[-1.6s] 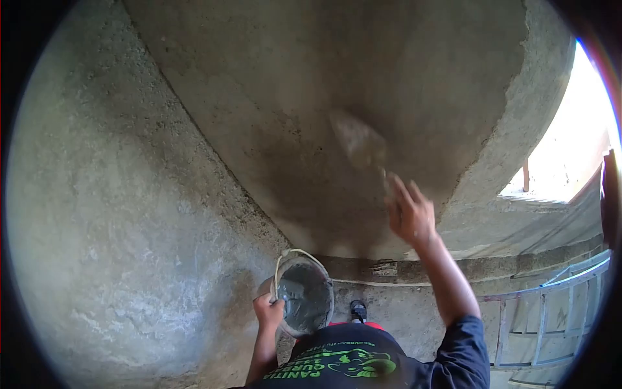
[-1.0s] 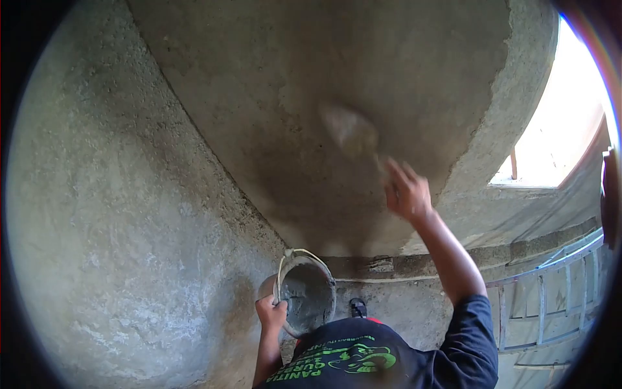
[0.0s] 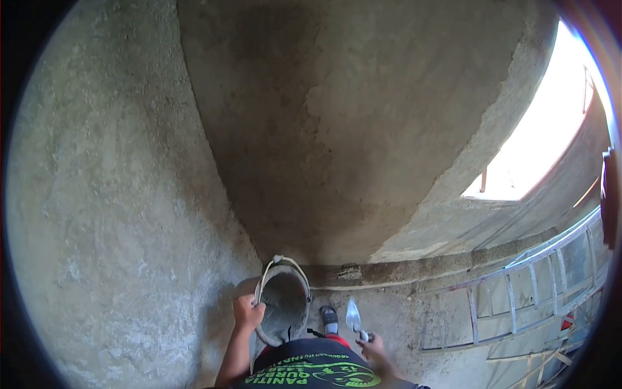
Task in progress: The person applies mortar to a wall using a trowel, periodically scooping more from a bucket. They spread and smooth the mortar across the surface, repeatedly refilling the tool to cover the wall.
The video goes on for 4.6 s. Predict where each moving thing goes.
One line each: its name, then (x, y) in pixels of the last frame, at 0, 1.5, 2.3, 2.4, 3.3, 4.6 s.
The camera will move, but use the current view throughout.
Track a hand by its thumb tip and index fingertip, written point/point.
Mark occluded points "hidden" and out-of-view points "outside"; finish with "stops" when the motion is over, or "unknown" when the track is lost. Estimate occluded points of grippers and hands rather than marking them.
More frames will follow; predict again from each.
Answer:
gray mortar bucket: (282, 305) (300, 279) (274, 291) (273, 291) (276, 296) (278, 302)
pointed mortar trowel: (354, 318) (304, 298) (348, 149) (346, 148) (342, 160) (335, 159)
left hand: (260, 305)/(254, 308) (265, 278)/(254, 281) (245, 291)/(241, 295) (243, 294)/(239, 297) (249, 301)/(243, 305) (253, 306)/(249, 310)
right hand: (356, 341)/(363, 340) (344, 301)/(336, 303) (359, 204)/(366, 182) (358, 200)/(364, 180) (363, 208)/(362, 189) (352, 203)/(350, 182)

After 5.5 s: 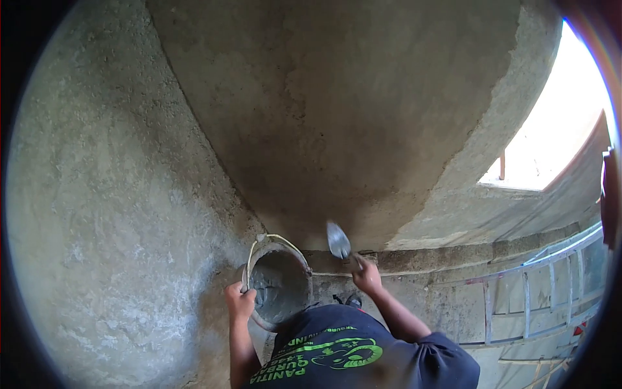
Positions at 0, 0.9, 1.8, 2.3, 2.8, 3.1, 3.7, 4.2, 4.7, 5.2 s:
gray mortar bucket: (278, 285) (295, 261) (279, 258) (268, 272) (268, 274) (274, 277) (279, 283) (285, 295) (282, 298) (275, 299)
pointed mortar trowel: (340, 244) (293, 262) (330, 212) (326, 160) (323, 188) (333, 178) (338, 162) (325, 192) (325, 181) (328, 166)
left hand: (250, 290)/(245, 295) (269, 271)/(259, 273) (251, 262)/(247, 267) (241, 273)/(236, 276) (243, 273)/(236, 278) (247, 277)/(242, 279) (254, 284)/(248, 287) (261, 297)/(253, 300) (261, 302)/(253, 305) (256, 302)/(247, 305)
right hand: (352, 271)/(353, 255) (328, 271)/(329, 271) (355, 246)/(350, 235) (340, 204)/(344, 186) (340, 224)/(343, 207) (342, 214)/(347, 197) (348, 204)/(355, 188) (348, 223)/(345, 207) (323, 214)/(332, 200) (331, 206)/(339, 190)

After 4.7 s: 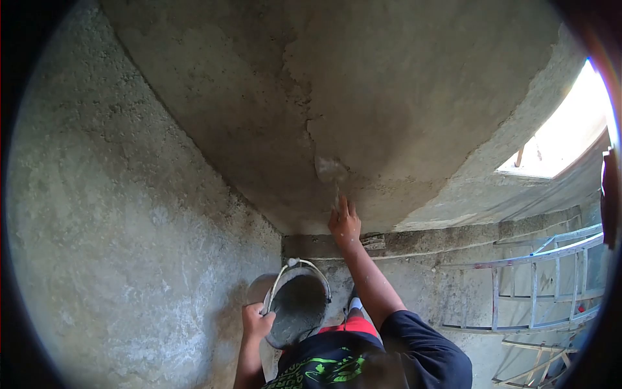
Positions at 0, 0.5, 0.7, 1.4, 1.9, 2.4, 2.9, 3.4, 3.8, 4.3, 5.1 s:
gray mortar bucket: (293, 306) (286, 309) (287, 310) (279, 313) (276, 313) (285, 317) (288, 312) (294, 316) (283, 303) (283, 301) (295, 279)
pointed mortar trowel: (332, 172) (340, 160) (319, 146) (308, 136) (325, 173) (338, 205) (374, 42) (340, 214) outside (319, 123) (388, 273)
left hand: (271, 313)/(262, 317) (265, 314)/(256, 318) (267, 316)/(259, 319) (259, 320)/(251, 323) (254, 317)/(246, 321) (262, 324)/(254, 328) (265, 320)/(257, 325) (273, 324)/(265, 328) (262, 310)/(255, 314) (261, 309)/(255, 314) (265, 288)/(259, 292)
right hand: (332, 210)/(341, 193) (345, 207)/(354, 190) (339, 192)/(344, 172) (310, 186)/(324, 165) (336, 215)/(345, 197) (361, 231)/(359, 215) (407, 107)/(413, 86) (366, 230)/(362, 216) (480, 25)/(480, 20) (363, 167)/(365, 143) (396, 294)/(400, 289)

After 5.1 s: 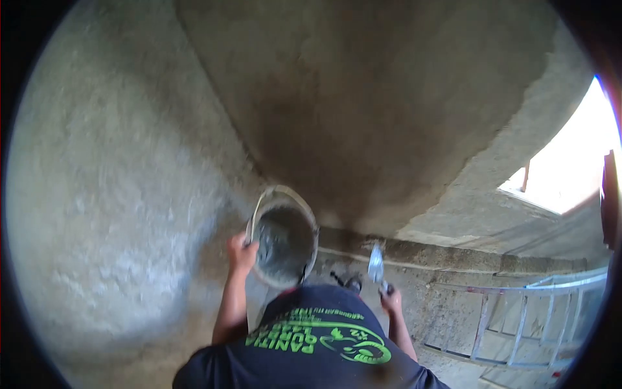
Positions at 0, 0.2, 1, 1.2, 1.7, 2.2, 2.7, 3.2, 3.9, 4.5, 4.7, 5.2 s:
gray mortar bucket: (284, 241) (291, 234) (341, 251) (344, 253) (308, 240) (276, 259) (264, 260) (263, 263) stops
pointed mortar trowel: (376, 267) (374, 224) (331, 256) (324, 272) (358, 231) (340, 180) (321, 129) (312, 159) (326, 182) (320, 156) (324, 142) (314, 167)
left hand: (255, 243)/(249, 245) (259, 238)/(252, 241) (313, 246)/(300, 249) (316, 242)/(308, 245) (279, 246)/(274, 249) (250, 259)/(243, 262) (242, 262)/(237, 264) (240, 264)/(233, 267) stops
right hand: (379, 290)/(385, 286) (382, 262)/(390, 249) (359, 256)/(357, 252) (358, 271)/(358, 270) (383, 260)/(371, 262) (346, 220)/(354, 204) (324, 181)/(332, 161) (322, 200)/(326, 181) (332, 219)/(338, 203) (325, 196)/(331, 178) (321, 182)/(330, 166) (316, 206)/(323, 189)

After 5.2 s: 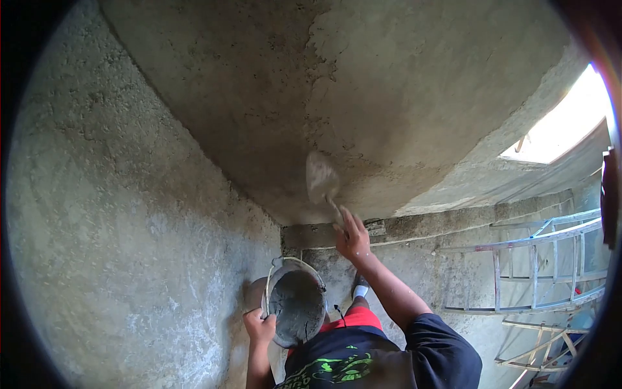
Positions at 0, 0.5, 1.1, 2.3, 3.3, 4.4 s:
gray mortar bucket: (294, 305) (303, 308) (305, 310) (300, 297) (307, 290) (311, 275)
pointed mortar trowel: (323, 182) (311, 196) (346, 167) (356, 269) (316, 174) (304, 281)
left hand: (270, 316)/(264, 322) (279, 320)/(272, 325) (278, 320)/(272, 326) (278, 310)/(272, 316) (278, 306)/(275, 310) (279, 293)/(266, 300)
right hand: (337, 226)/(342, 206) (330, 230)/(331, 212) (355, 202)/(358, 185) (364, 290)/(371, 281) (353, 211)/(343, 189) (339, 279)/(339, 277)

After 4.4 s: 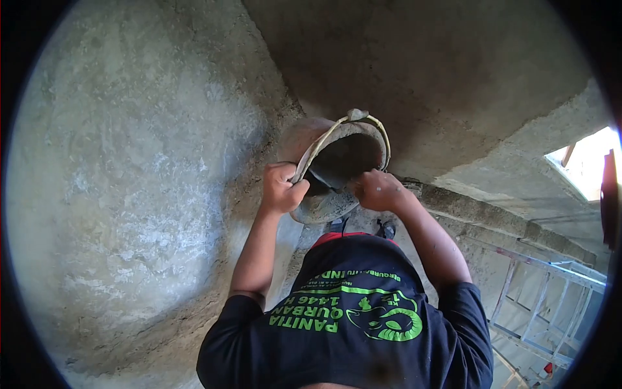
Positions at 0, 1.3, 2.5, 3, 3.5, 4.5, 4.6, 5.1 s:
gray mortar bucket: (335, 171) (342, 188) (338, 191) (331, 197) (325, 202) (320, 173) (327, 168) (352, 153)
pointed mortar trowel: (328, 185) hidden hidden hidden hidden (371, 185) (376, 192) (398, 229)
left hand: (301, 179)/(287, 182) (315, 186)/(307, 189) (311, 189)/(306, 191) (304, 196)/(297, 201) (299, 200)/(294, 203) (293, 174)/(292, 175) (295, 170)/(292, 174) (314, 148)/(316, 148)

